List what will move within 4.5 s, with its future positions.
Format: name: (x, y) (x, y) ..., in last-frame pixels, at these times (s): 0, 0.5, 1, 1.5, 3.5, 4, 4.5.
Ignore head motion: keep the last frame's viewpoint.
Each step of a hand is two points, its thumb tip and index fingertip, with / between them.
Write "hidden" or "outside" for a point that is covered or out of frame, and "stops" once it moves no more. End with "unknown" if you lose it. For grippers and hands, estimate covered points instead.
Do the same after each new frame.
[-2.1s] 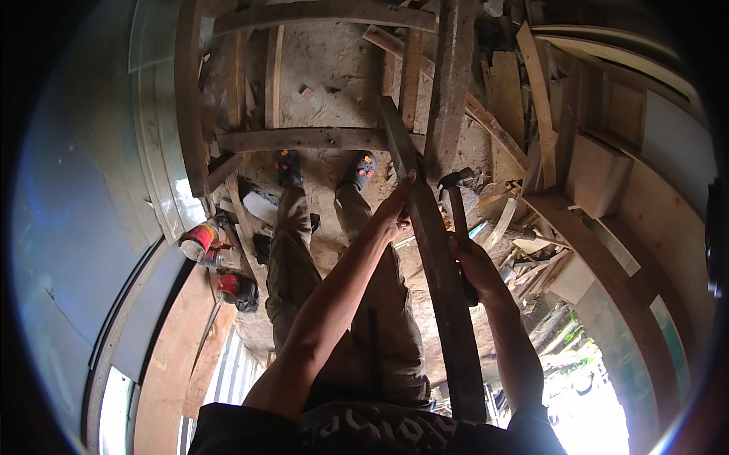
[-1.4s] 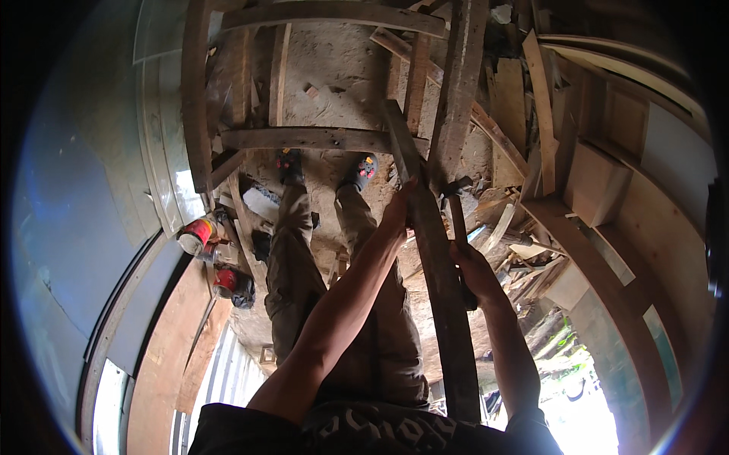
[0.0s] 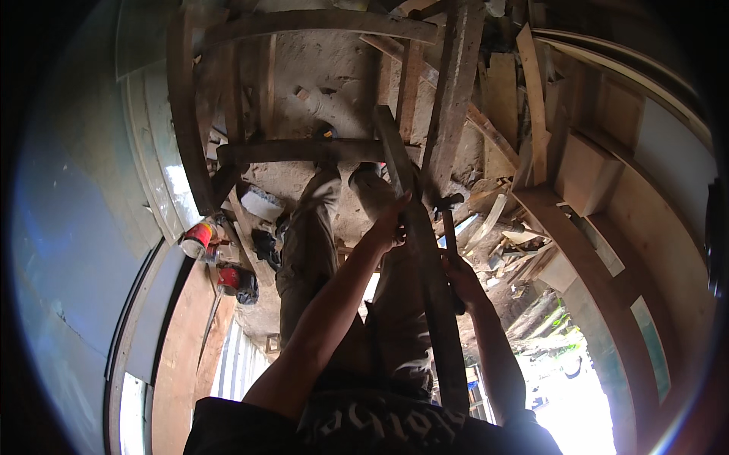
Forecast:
claw hammer with wooden handle: (449, 229) (487, 216) (452, 203) (429, 193) (428, 200) (407, 124) (406, 131)
left hand: (409, 192)/(407, 214) (407, 195)/(409, 210) (368, 187)/(378, 192) (368, 125)/(375, 126) (395, 128)/(390, 127) stops
right hand: (441, 258)/(433, 252) (470, 243)/(468, 234) (441, 239)/(448, 230) (422, 225)/(424, 224) (419, 233)/(423, 232) (411, 161)/(412, 162) (411, 161)/(408, 171)

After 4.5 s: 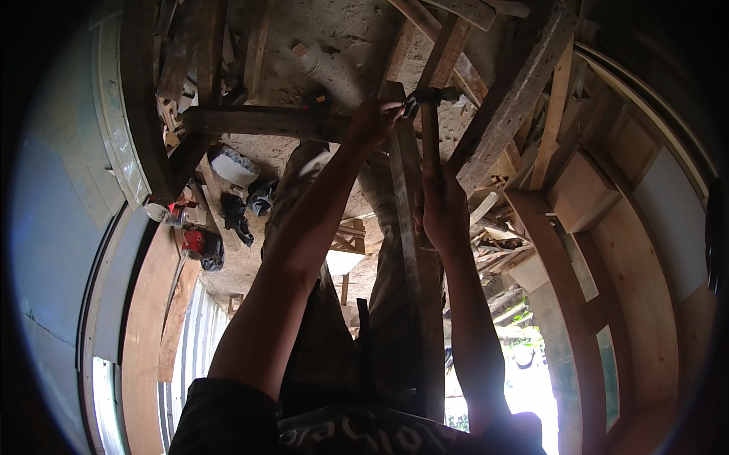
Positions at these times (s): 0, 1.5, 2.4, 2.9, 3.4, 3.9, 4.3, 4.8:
claw hammer with wooden handle: (431, 129) (438, 121) (427, 148) (452, 166) (458, 233) (423, 245) (428, 238) (441, 254)
left hand: (404, 108)/(404, 107) (405, 111)/(407, 111) (391, 116)/(396, 105) (395, 108)/(397, 104) (398, 111)/(395, 109) (400, 117)/(395, 115) (399, 115)/(393, 111) (399, 124)/(398, 122)
right hand: (430, 170)/(421, 176) (431, 163)/(426, 173) (412, 183)/(419, 173) (441, 217)/(447, 209) (416, 281)/(448, 266) (414, 291)/(448, 278) (417, 284)/(448, 273) (425, 302)/(464, 285)

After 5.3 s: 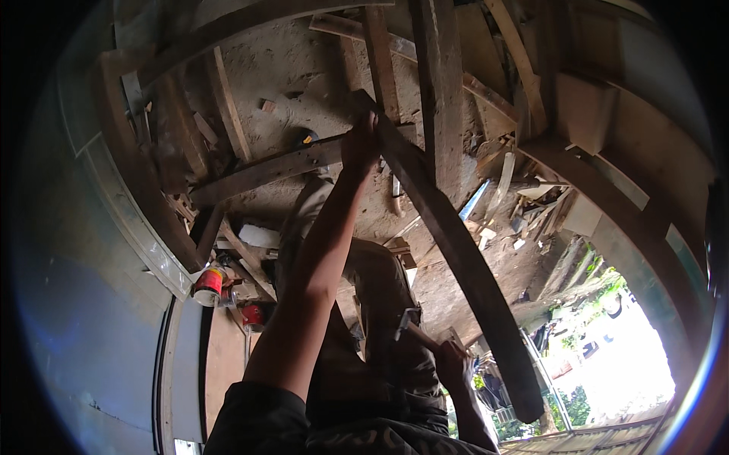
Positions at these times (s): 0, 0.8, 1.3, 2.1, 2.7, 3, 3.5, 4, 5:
claw hammer with wooden handle: (423, 337) (484, 210) (488, 190) (459, 183) (478, 185) stops
left hand: (376, 120)/(373, 121) (366, 106)/(363, 99) (372, 92)/(367, 85) (400, 105)/(412, 92) (409, 95)/(422, 77) (409, 98)/(421, 96) (399, 77)/(405, 79) (396, 94)/(406, 80) (407, 176)/(416, 162)
right hand: (437, 350)/(441, 353) (423, 218)/(461, 201) (418, 181)/(456, 178) (412, 179)/(467, 176) (418, 196)/(458, 166) (420, 193)/(457, 167) (410, 195)/(461, 180) (414, 181)/(459, 174) (415, 180)/(459, 173)

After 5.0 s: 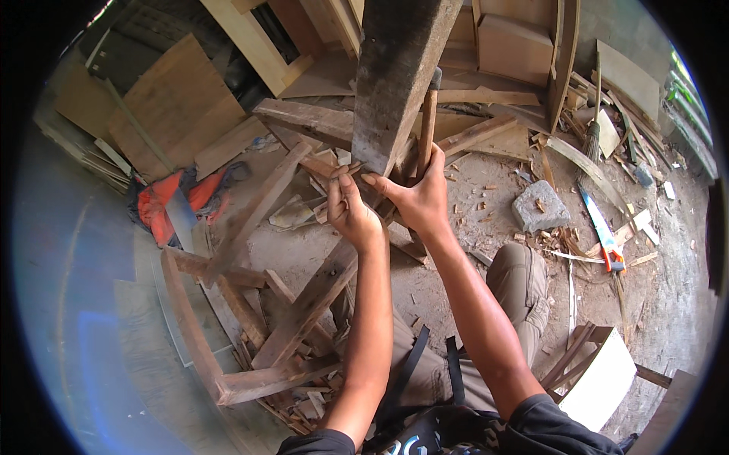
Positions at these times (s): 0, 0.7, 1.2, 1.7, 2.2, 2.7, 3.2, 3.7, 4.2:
claw hammer with wooden handle: (428, 123) (427, 130) (427, 131) (428, 145) (429, 149) (428, 142) (466, 141) (520, 221) (530, 238)
wooden chair frame with one long back post: (319, 290) (319, 290) (319, 290) (331, 275) (311, 295) (321, 290) (302, 295) (325, 248) (349, 249)
left hand: (339, 175)/(353, 168) (345, 177)/(355, 170) (346, 178)/(353, 169) (292, 283)/(289, 273) (200, 403)/(213, 397) (180, 341)/(210, 344) (128, 295)/(167, 307) (169, 89)/(189, 133) (216, 60)/(242, 111)
right hand: (369, 178)/(418, 143) (371, 178)/(418, 142) (372, 178)/(420, 143) (378, 177)/(421, 144) (380, 170)/(420, 138) (378, 169)/(423, 139) (422, 151)/(461, 141) (497, 202)/(507, 203) (520, 212)/(510, 228)

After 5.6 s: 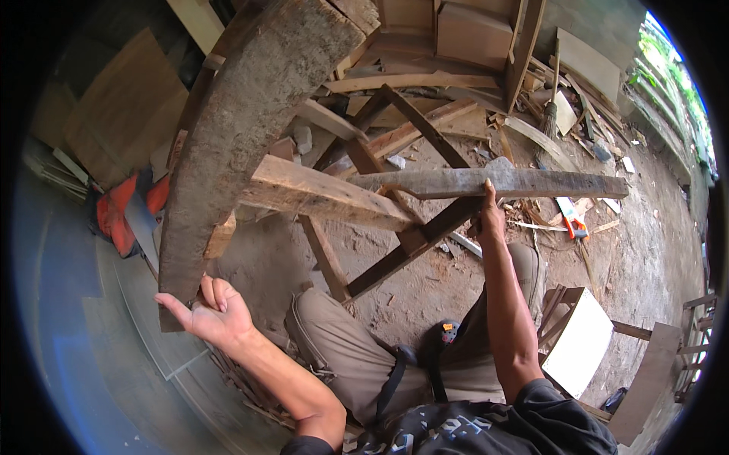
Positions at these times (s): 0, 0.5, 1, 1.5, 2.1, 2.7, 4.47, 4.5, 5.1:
wooden chair frame with one long back post: (325, 198) (330, 192) (349, 223) (355, 226) (357, 230) (358, 229) (343, 267) (343, 267) (358, 260)
long reddish-brown wooden beam: (387, 142) (387, 142) (387, 142) (387, 142) (387, 142) (387, 142) (468, 160) (472, 160) (472, 155)
left hand: (154, 295)/(190, 282) (149, 249)/(192, 261) (188, 310)/(220, 274) (271, 280)/(279, 260) (371, 249)/(377, 263) (323, 256)/(283, 231) (282, 276)/(235, 263) (284, 277)/(237, 263) (315, 264)/(287, 244)
right hand: (488, 180)/(478, 204) (475, 200)/(465, 220) (482, 210)/(472, 224) (483, 208)/(479, 220) (482, 285)/(487, 285) (439, 105)/(444, 107) (487, 152)/(488, 138) (476, 157)/(479, 145) (414, 203)/(424, 187)

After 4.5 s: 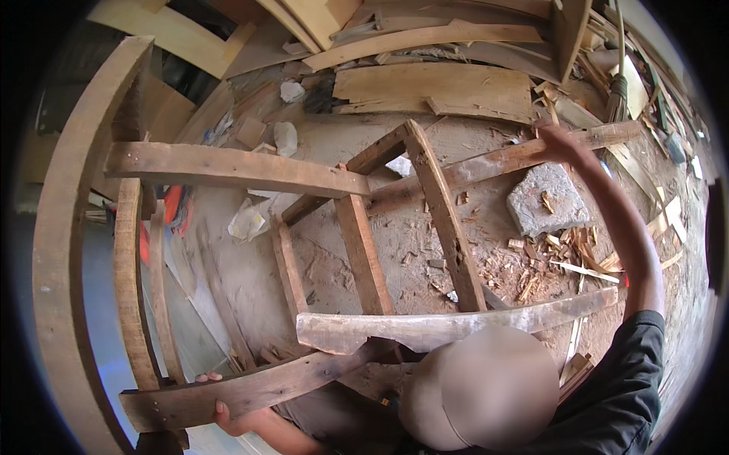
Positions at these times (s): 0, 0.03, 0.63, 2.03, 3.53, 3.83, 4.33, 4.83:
wooden chair frame with one long back post: (285, 379) (285, 379) (312, 358) (317, 338) (288, 342) (285, 341) (286, 360) (281, 347)
left hand: (218, 402)/(184, 377) (219, 402)/(185, 378) (251, 383)/(221, 361) (279, 347)/(255, 332) (259, 364)/(246, 353) (256, 368)/(247, 357) (247, 379)/(227, 358) (328, 381)/(323, 371)
right hand: (536, 148)/(538, 125) (520, 157)/(525, 134) (425, 226)/(443, 199) (458, 313)/(484, 305) (427, 311)/(425, 278) (445, 301)/(427, 278) (430, 306)/(401, 294) (446, 314)/(415, 299)

